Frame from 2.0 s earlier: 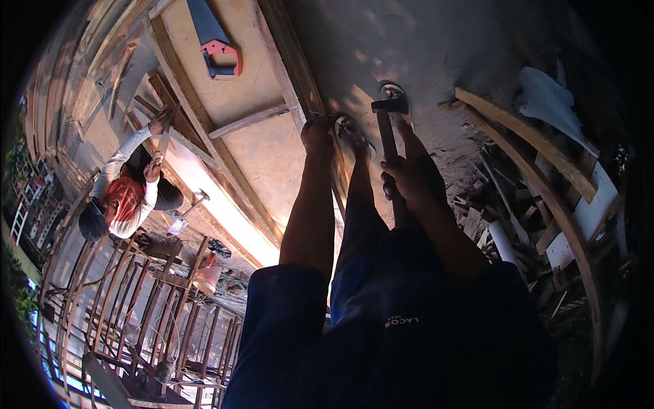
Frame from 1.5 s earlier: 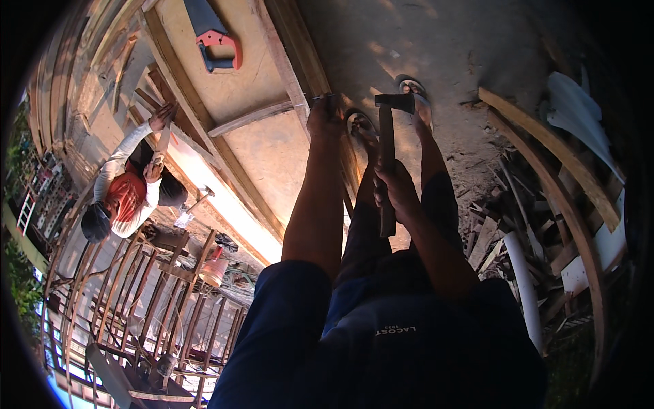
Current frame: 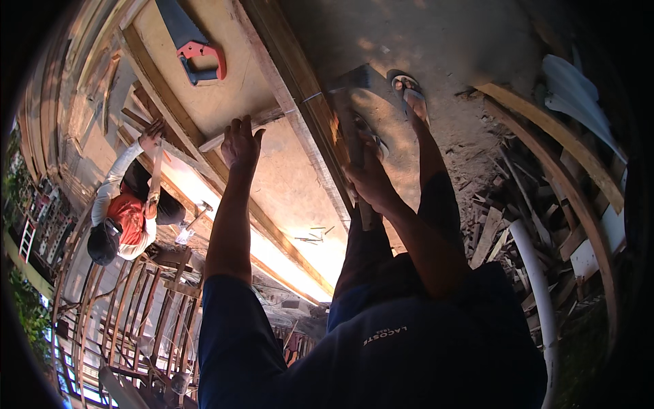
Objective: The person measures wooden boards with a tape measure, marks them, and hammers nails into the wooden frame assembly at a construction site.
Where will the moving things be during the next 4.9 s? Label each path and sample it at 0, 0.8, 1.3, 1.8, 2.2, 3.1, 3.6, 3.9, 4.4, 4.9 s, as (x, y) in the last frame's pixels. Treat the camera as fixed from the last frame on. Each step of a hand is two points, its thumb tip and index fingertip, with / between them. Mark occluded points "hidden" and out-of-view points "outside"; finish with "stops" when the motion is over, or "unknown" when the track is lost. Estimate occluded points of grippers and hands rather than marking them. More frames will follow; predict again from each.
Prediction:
hatchet with wooden handle: (350, 133) (428, 129) (340, 131) (328, 148) (332, 143) (328, 145) (332, 141) (348, 141) (322, 151) (358, 132)
right hand: (367, 150)/(371, 142) (371, 146)/(378, 132) (367, 144)/(376, 137) (337, 166)/(340, 159) (345, 161)/(354, 147) (336, 159)/(343, 154) (333, 166)/(336, 164) (338, 159)/(341, 161) (323, 179)/(327, 176) (350, 158)/(352, 159)

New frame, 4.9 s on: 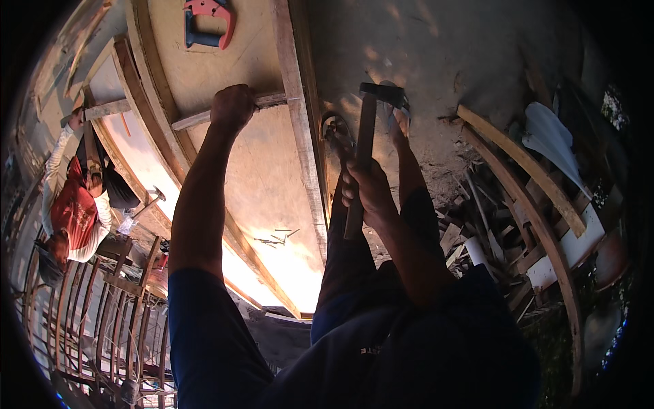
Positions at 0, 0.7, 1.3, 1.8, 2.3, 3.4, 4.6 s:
hatchet with wooden handle: (366, 138) (337, 149) (369, 181) (319, 283) outside hidden hidden
left hand: (255, 106)/(248, 102) (251, 98)/(247, 99) (273, 183)/(263, 183) (270, 265)/(250, 235) outside unknown
right hand: (353, 163)/(353, 164) (334, 184)/(340, 183) (391, 222)/(397, 212) (379, 330)/(381, 311) outside unknown

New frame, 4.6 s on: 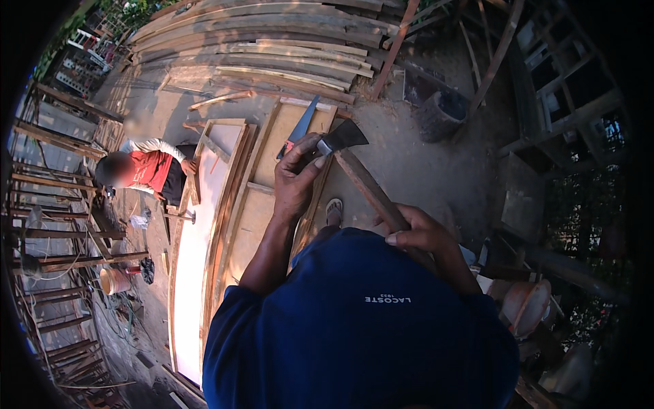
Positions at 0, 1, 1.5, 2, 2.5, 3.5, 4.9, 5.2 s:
hatchet with wooden handle: (368, 184) (350, 90) (394, 81) (426, 75) (429, 72) (425, 77) (282, 53) (288, 106)
left hand: (322, 161)/(320, 141) (315, 68)/(318, 59) (369, 60)/(366, 42) (375, 53)/(364, 47) (380, 54)/(382, 55) (380, 66)/(385, 67) (291, 50)/(286, 53) (294, 99)/(291, 106)
right hand: (394, 241)/(376, 222) (369, 136)/(361, 125) (412, 124)/(396, 117) (452, 108)/(432, 111) (460, 102)/(437, 108) (435, 100)/(430, 97) (404, 91)/(406, 97) (420, 100)/(421, 107)

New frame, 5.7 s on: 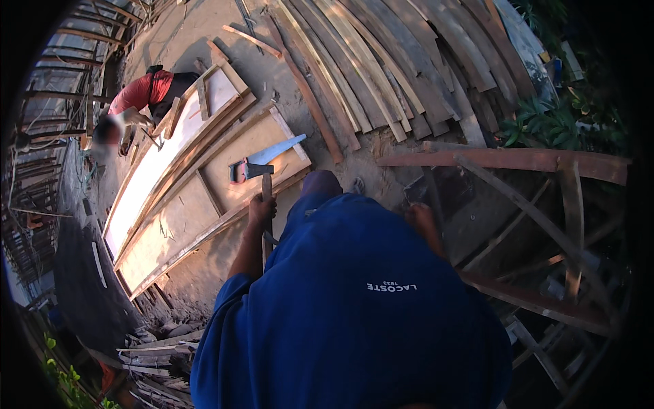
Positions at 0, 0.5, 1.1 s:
hatchet with wooden handle: (267, 199) (273, 215) (272, 151)
left hand: (275, 194)/(272, 199) (278, 208)/(278, 214) (281, 144)/(279, 149)
right hand: (410, 205)/(408, 206) (409, 201)/(409, 201) (395, 125)/(398, 129)

